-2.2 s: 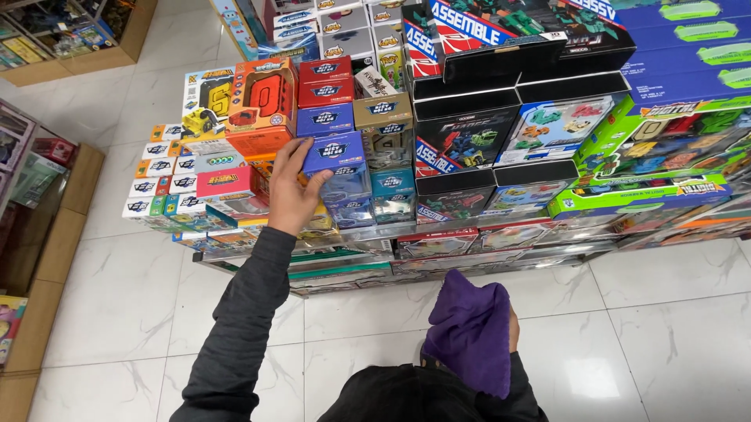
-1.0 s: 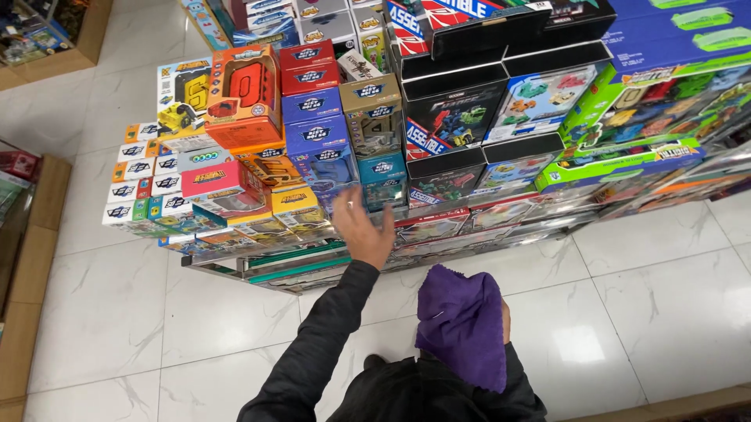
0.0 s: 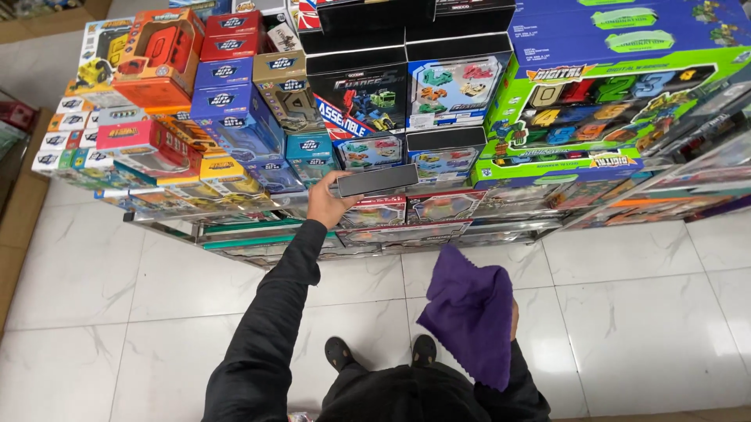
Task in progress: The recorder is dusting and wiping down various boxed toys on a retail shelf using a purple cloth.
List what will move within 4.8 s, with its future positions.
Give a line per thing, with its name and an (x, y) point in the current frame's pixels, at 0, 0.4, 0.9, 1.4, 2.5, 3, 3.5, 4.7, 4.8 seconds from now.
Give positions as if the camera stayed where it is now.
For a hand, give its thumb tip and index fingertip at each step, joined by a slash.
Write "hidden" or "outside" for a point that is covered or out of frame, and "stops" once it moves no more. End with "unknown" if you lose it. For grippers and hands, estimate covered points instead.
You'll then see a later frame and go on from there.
purple cloth: (472, 312) (424, 196) (348, 253) (298, 290) (305, 255) (319, 262) (331, 277) (291, 248) (306, 200)
black Assemble toy box with pink and green robots: (375, 182) (373, 240) (285, 307) (259, 326) (249, 317) (252, 323) (247, 306) (229, 280) (236, 281)
left hand: (361, 199)/(351, 178) (386, 251)/(370, 227) (323, 299)/(303, 284) (303, 312)/(280, 296) (295, 311)/(269, 292) (299, 308)/(276, 292) (252, 311)/(234, 301) (222, 304)/(233, 286) (229, 305)/(239, 287)
right hand: (493, 289)/(477, 280) (415, 227)/(407, 219) (309, 275)/(293, 246) (283, 276)/(274, 241) (281, 278)/(271, 249) (271, 294)/(253, 264) (325, 240)/(317, 243) (296, 261)/(280, 247) (303, 231)/(294, 211)

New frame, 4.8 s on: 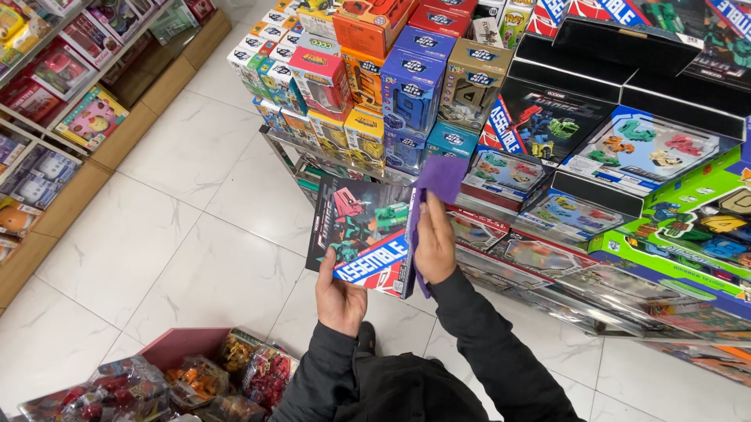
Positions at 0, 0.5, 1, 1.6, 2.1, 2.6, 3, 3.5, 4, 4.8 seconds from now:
purple cloth: (437, 190) (395, 222) (413, 272) (434, 304) (468, 340) (457, 318) (467, 303) (522, 344) (532, 360) (557, 365)
black Assemble toy box with pink and green robots: (361, 234) (351, 222) (379, 272) (396, 260) (469, 271) (495, 244) (489, 218) (505, 188) (515, 186) (509, 182)
black toy box with light blue picture panel: (581, 210) (581, 210) (581, 210) (581, 210) (581, 210) (581, 210) (581, 210) (581, 210) (581, 210) (574, 228)
left hand: (327, 250)/(339, 238) (326, 248)/(330, 235) (351, 269)/(350, 258) (349, 256)/(356, 249) (416, 277)/(417, 260) (449, 255)/(445, 238) (465, 226)/(459, 199) (484, 192)/(497, 166) (500, 192)/(523, 160) (528, 225)/(544, 200)
right hand: (421, 216)/(419, 195) (378, 254)/(388, 227) (397, 207)/(397, 199) (458, 256)/(449, 246) (511, 278)/(496, 264) (505, 286)/(501, 270) (487, 286)/(484, 278) (553, 339)/(544, 328) (572, 358)/(559, 344) (604, 377)/(578, 354)

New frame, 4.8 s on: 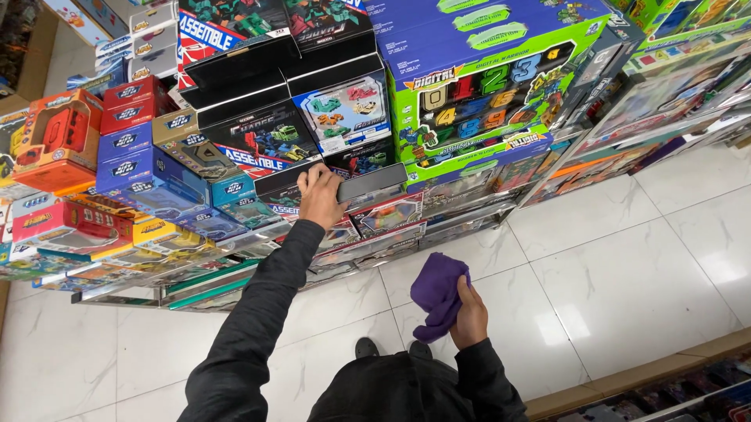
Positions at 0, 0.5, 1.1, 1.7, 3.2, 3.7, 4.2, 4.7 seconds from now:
purple cloth: (437, 293) (427, 207) (387, 233) (337, 230) (315, 245) (355, 230) (334, 213) (322, 254)
black toy box with light blue picture panel: (373, 188) (384, 220) (331, 257) (294, 270) (275, 281) (290, 262) (276, 263) (265, 257)
left hand: (349, 206)/(342, 181) (386, 233)/(374, 207) (349, 271)/(329, 248) (322, 273)/(306, 251) (301, 285)/(283, 267) (274, 283)/(252, 274) (263, 280)/(243, 280) (231, 298)/(224, 290)
right hand: (465, 278)/(446, 272) (415, 240)/(414, 214) (360, 255)/(354, 225) (313, 275)/(305, 243) (280, 292)/(267, 261) (366, 228)/(349, 223) (286, 258)/(284, 221) (321, 249)/(318, 221)

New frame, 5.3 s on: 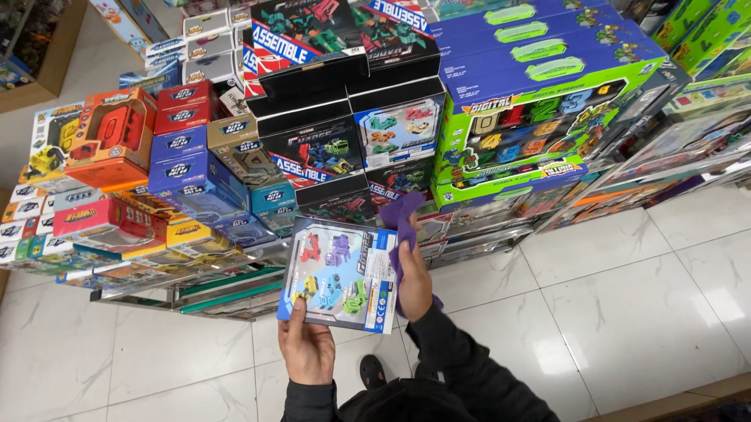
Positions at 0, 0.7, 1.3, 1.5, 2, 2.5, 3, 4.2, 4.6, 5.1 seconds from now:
purple cloth: (401, 229) (446, 234) (422, 308) (463, 323) (485, 344) (479, 344) (511, 309) (713, 134) (506, 329) (486, 302)
black toy box with light blue picture panel: (340, 275) (389, 273) (405, 200) (411, 201) (406, 175) (403, 179) (430, 195) stops
large green and blue Digital number toy box: (546, 115) (546, 115) (546, 115) (546, 115) (546, 115) (546, 115) (558, 102) (576, 230) (502, 278) (464, 330)
left hand: (298, 303)/(297, 288) (346, 289)/(337, 275) (394, 218)/(384, 192) (406, 205)/(400, 179) (402, 186)/(395, 160) (387, 184)/(392, 162) (474, 117)/(462, 82) (465, 239)/(453, 221) (401, 324)/(401, 313) (367, 400)/(371, 386)
right hand: (406, 246)/(399, 222) (450, 242)/(440, 226) (449, 297)/(437, 288) (489, 319)/(477, 308) (521, 339)/(511, 327) (517, 339)/(503, 327) (554, 299)/(529, 288) (725, 153)/(707, 130) outside/(460, 381) (466, 375)/(438, 347)

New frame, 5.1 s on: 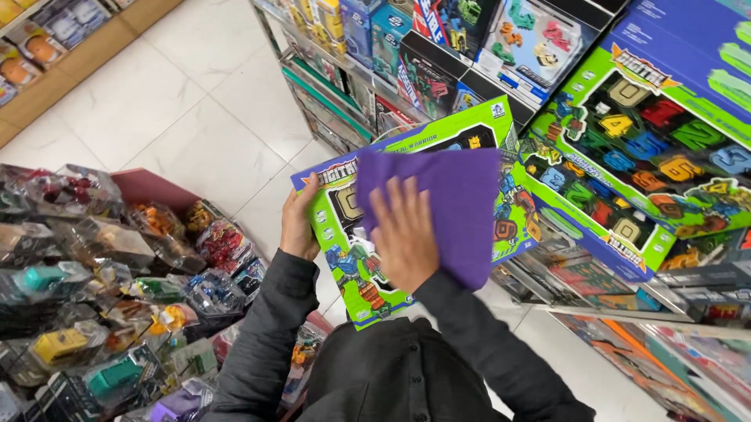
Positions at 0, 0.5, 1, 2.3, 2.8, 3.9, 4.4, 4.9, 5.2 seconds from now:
purple cloth: (440, 211) (475, 170) (385, 207) (449, 152) (490, 175) (486, 184) (518, 197) (468, 218) (457, 228)
large green and blue Digital number toy box: (405, 211) (349, 200) (335, 186) (345, 229) (362, 231) (360, 236) (377, 246) (336, 215) (347, 172)
left hand: (308, 178)/(320, 183) (240, 193)/(270, 186) (217, 203)/(244, 194) (293, 229)/(281, 205) (290, 232)/(284, 207) (302, 233)/(295, 209) (300, 229)/(298, 207) (203, 211)/(220, 199) (215, 200)/(237, 187)
right hand: (374, 235)/(377, 193) (418, 185)/(436, 147) (361, 260)/(353, 224) (388, 173)/(378, 153) (419, 183)/(415, 166) (416, 183)/(409, 164) (439, 182)/(437, 172) (478, 205)/(469, 188) (477, 219)/(460, 206)

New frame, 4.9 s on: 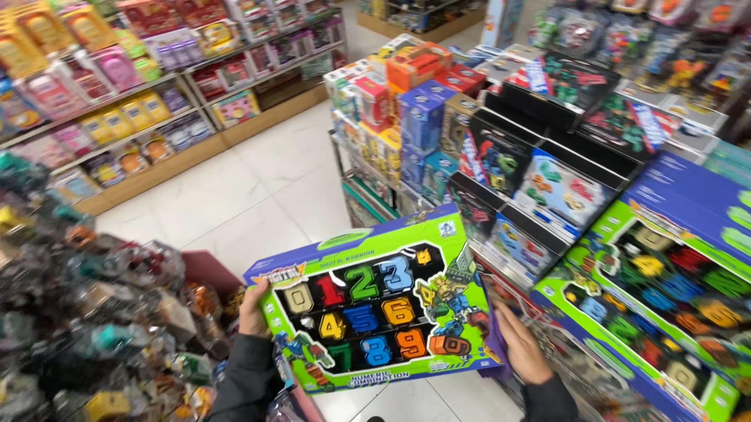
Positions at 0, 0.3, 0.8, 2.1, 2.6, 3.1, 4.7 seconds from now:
purple cloth: (498, 334) (486, 344) (414, 355) outside outside outside hidden
large green and blue Digital number toy box: (375, 307) (392, 270) (374, 276) (641, 411) (723, 383) (702, 304) (740, 302)
left hand: (264, 285)/(278, 278) (274, 277)/(294, 270) (326, 299)/(346, 286) (567, 369)/(596, 317) (690, 360)/(688, 311) (675, 289)/(694, 251) outside
right hand: (507, 322)/(499, 304) (506, 337)/(490, 322) (415, 351)/(416, 320) (528, 395)/(506, 374) outside/(567, 421) outside unknown

